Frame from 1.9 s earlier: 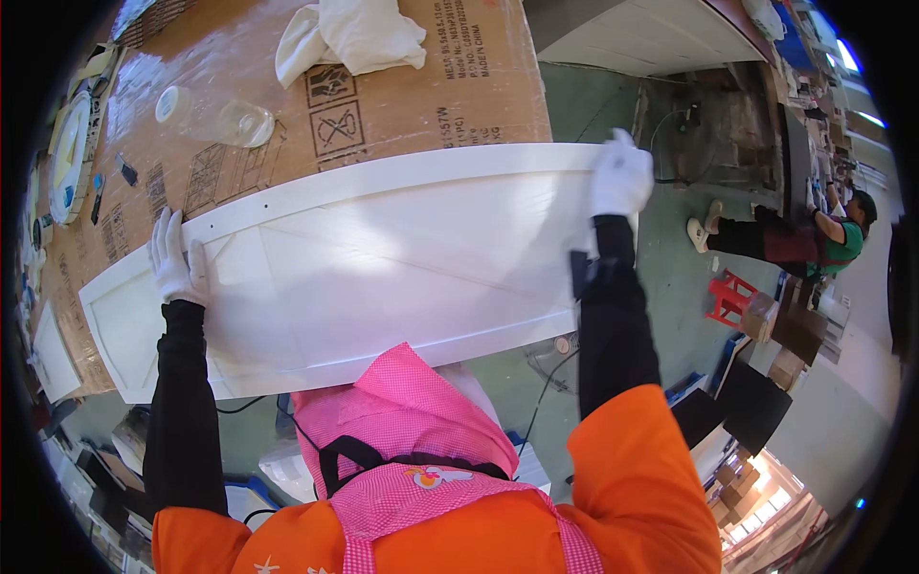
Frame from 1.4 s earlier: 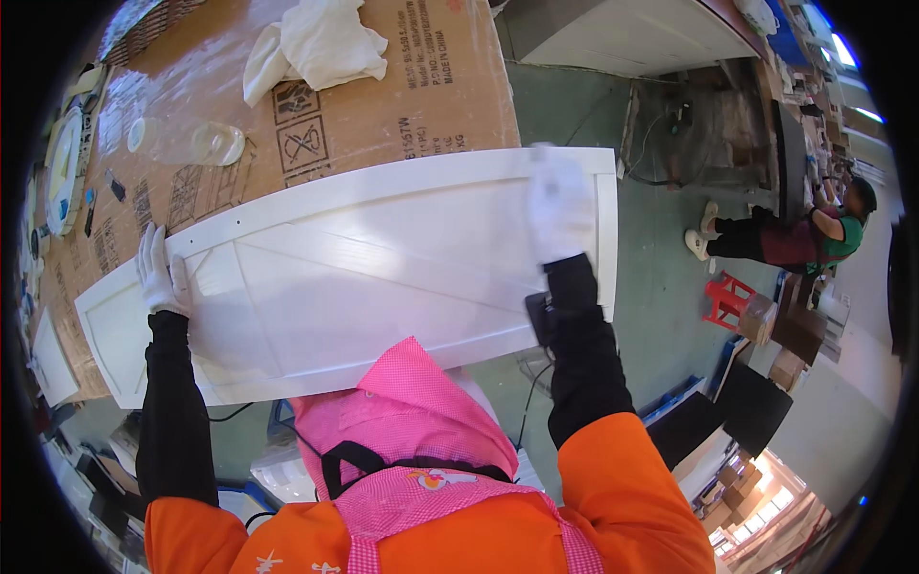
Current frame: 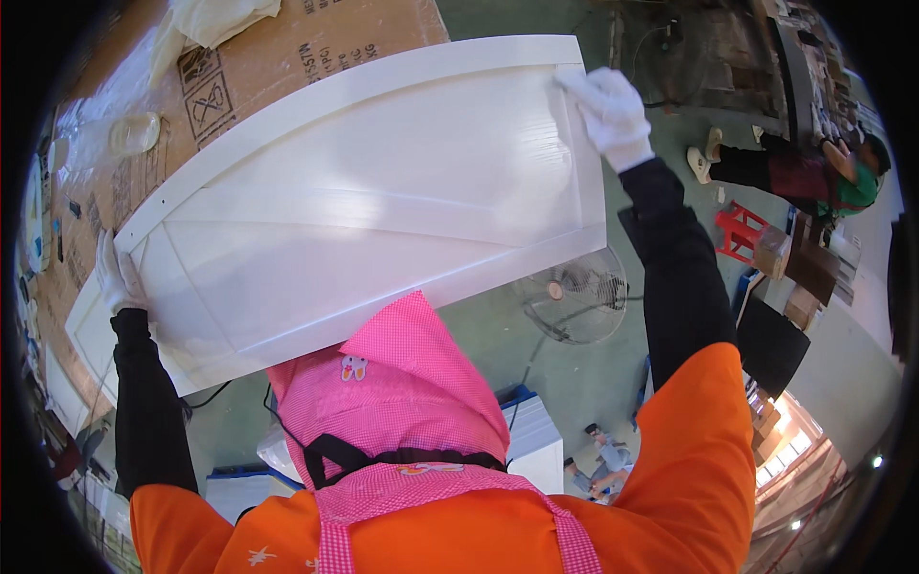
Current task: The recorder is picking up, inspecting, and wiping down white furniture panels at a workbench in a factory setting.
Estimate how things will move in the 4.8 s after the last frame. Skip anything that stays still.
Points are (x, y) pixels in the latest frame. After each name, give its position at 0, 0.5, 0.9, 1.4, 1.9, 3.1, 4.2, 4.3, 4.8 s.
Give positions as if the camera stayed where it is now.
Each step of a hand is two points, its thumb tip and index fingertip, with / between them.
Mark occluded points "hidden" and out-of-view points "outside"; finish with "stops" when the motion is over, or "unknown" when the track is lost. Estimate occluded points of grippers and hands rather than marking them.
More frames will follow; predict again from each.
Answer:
small dark piece of sandpaper: hidden hidden hidden hidden hidden hidden (586, 219) (584, 213) (571, 139)
right hand: (582, 99)/(560, 77) (591, 180)/(568, 162) (591, 200)/(567, 188) (576, 54)/(556, 35) (587, 268)/(574, 251) (590, 138)/(595, 136) (584, 241)/(587, 221) (583, 231)/(588, 213) (565, 156)/(570, 143)

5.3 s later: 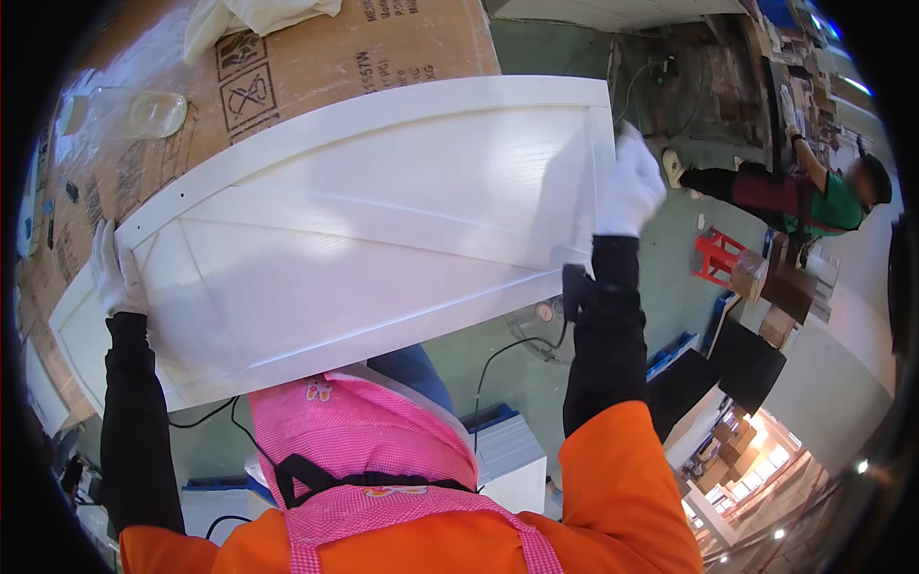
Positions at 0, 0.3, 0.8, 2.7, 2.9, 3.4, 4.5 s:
small dark piece of sandpaper: (591, 210) (591, 231) (587, 173) (587, 152) (588, 228) (588, 185) (625, 280)
right hand: (624, 152)/(627, 139) (593, 249)/(596, 229) (584, 192)/(588, 173) (583, 187)/(589, 171) (582, 238)/(590, 220) (586, 203)/(590, 189) (620, 288)/(627, 274)

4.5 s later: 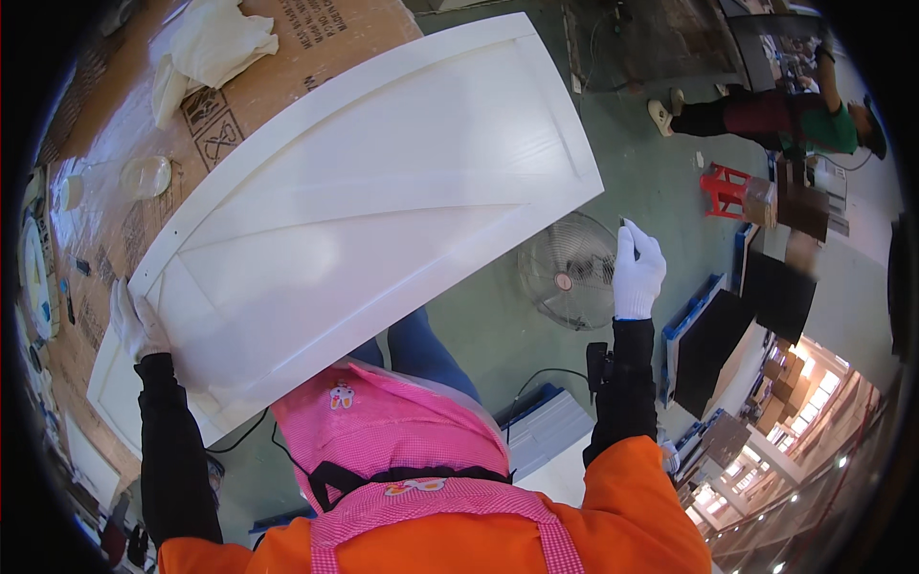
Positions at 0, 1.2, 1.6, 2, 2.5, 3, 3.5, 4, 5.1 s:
small dark piece of sandpaper: (622, 222) (615, 181) (621, 182) (592, 178) (549, 174) hidden hidden hidden hidden
right hand: (619, 231)/(623, 216) (615, 195)/(618, 183) (612, 191)/(617, 180) (438, 304)/(427, 290) (546, 186)/(554, 169) (374, 198)/(371, 170) (333, 195)/(339, 169) (356, 187)/(374, 164) (247, 234)/(243, 209)

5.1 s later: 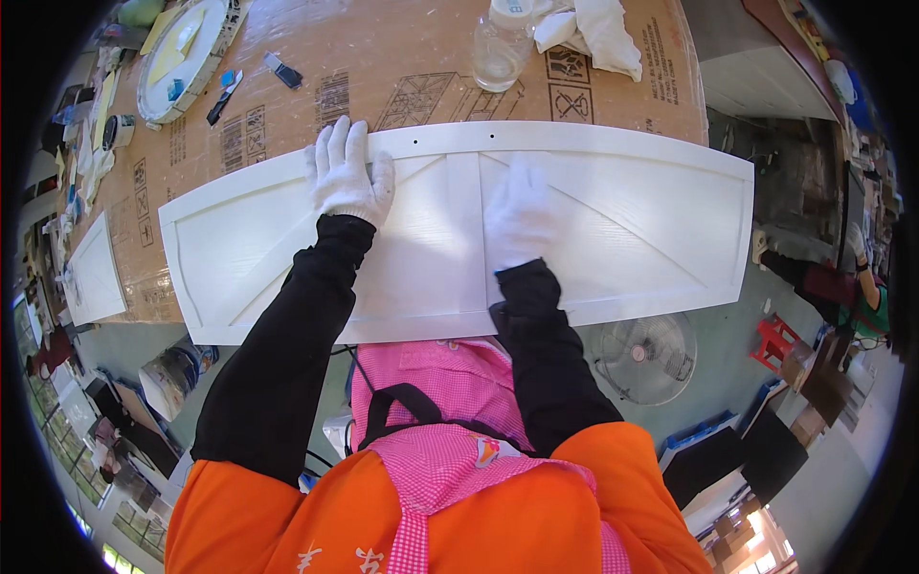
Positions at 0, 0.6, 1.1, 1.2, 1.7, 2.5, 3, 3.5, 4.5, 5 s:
small dark piece of sandpaper: hidden (490, 159) (522, 163) (591, 186) hidden hidden (490, 158) hidden hidden hidden
right hand: (526, 185)/(536, 164) (506, 184)/(507, 165) (525, 189)/(532, 169) (586, 201)/(598, 186) (587, 196)/(596, 180) (483, 174)/(472, 153) (494, 178)/(489, 152) (477, 224)/(451, 215) (503, 285)/(492, 284) (496, 304)/(472, 294)

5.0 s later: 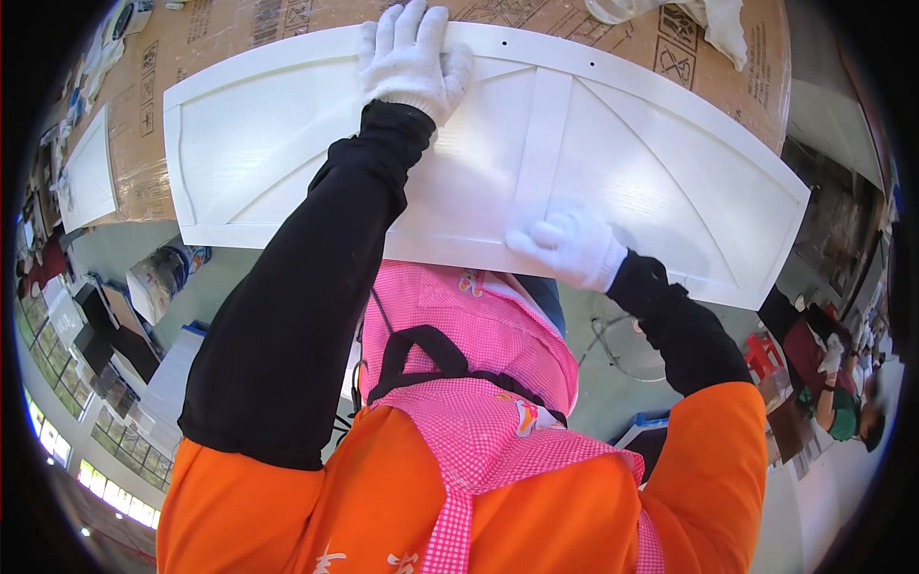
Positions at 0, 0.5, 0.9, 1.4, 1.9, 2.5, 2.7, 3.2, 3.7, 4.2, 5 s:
small dark piece of sandpaper: hidden (538, 245) (642, 260) (620, 263) (597, 267) (723, 290) (728, 290) (737, 290) (755, 299) (764, 294) (730, 282)
right hand: (542, 244)/(521, 227) (558, 269)/(560, 244) (641, 278)/(649, 264) (589, 277)/(595, 257) (600, 288)/(611, 268) (708, 293)/(716, 283) (672, 288)/(680, 274) (729, 299)/(738, 290) (748, 302)/(755, 299) (758, 296)/(766, 291) (722, 294)/(734, 281)

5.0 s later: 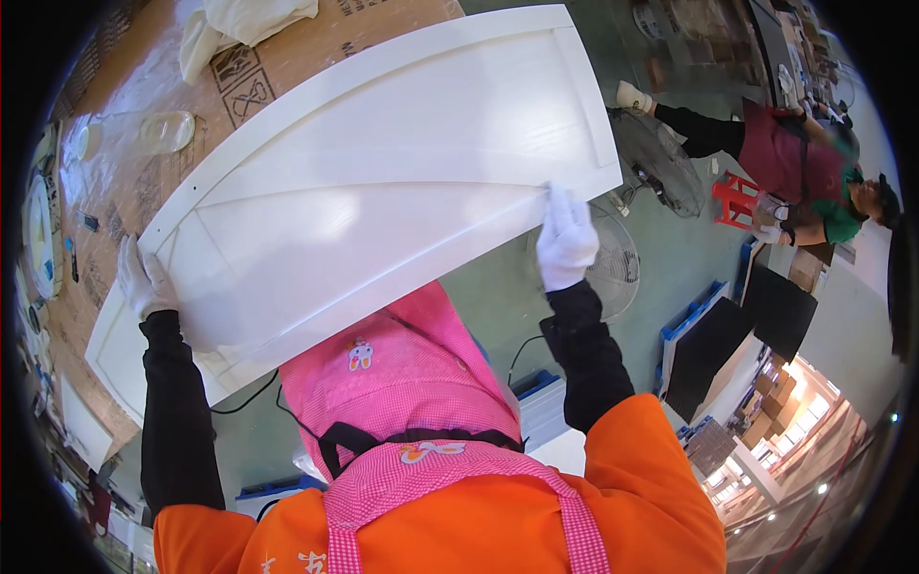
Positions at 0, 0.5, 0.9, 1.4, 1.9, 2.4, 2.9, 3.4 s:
small dark piece of sandpaper: (551, 187) hidden hidden hidden hidden hidden (430, 251) (318, 307)
left hand: (147, 254)/(130, 235) (156, 236)/(136, 220) (159, 227)/(139, 212) (162, 228)/(143, 212) (132, 285)/(113, 264) (144, 314)/(117, 296) stops
right hand: (553, 207)/(555, 182) (356, 308)/(347, 289) (267, 397)/(248, 382) (287, 361)/(282, 350) (303, 332)/(303, 323) (355, 296)/(355, 277) (413, 262)/(423, 242) (316, 327)/(310, 314)

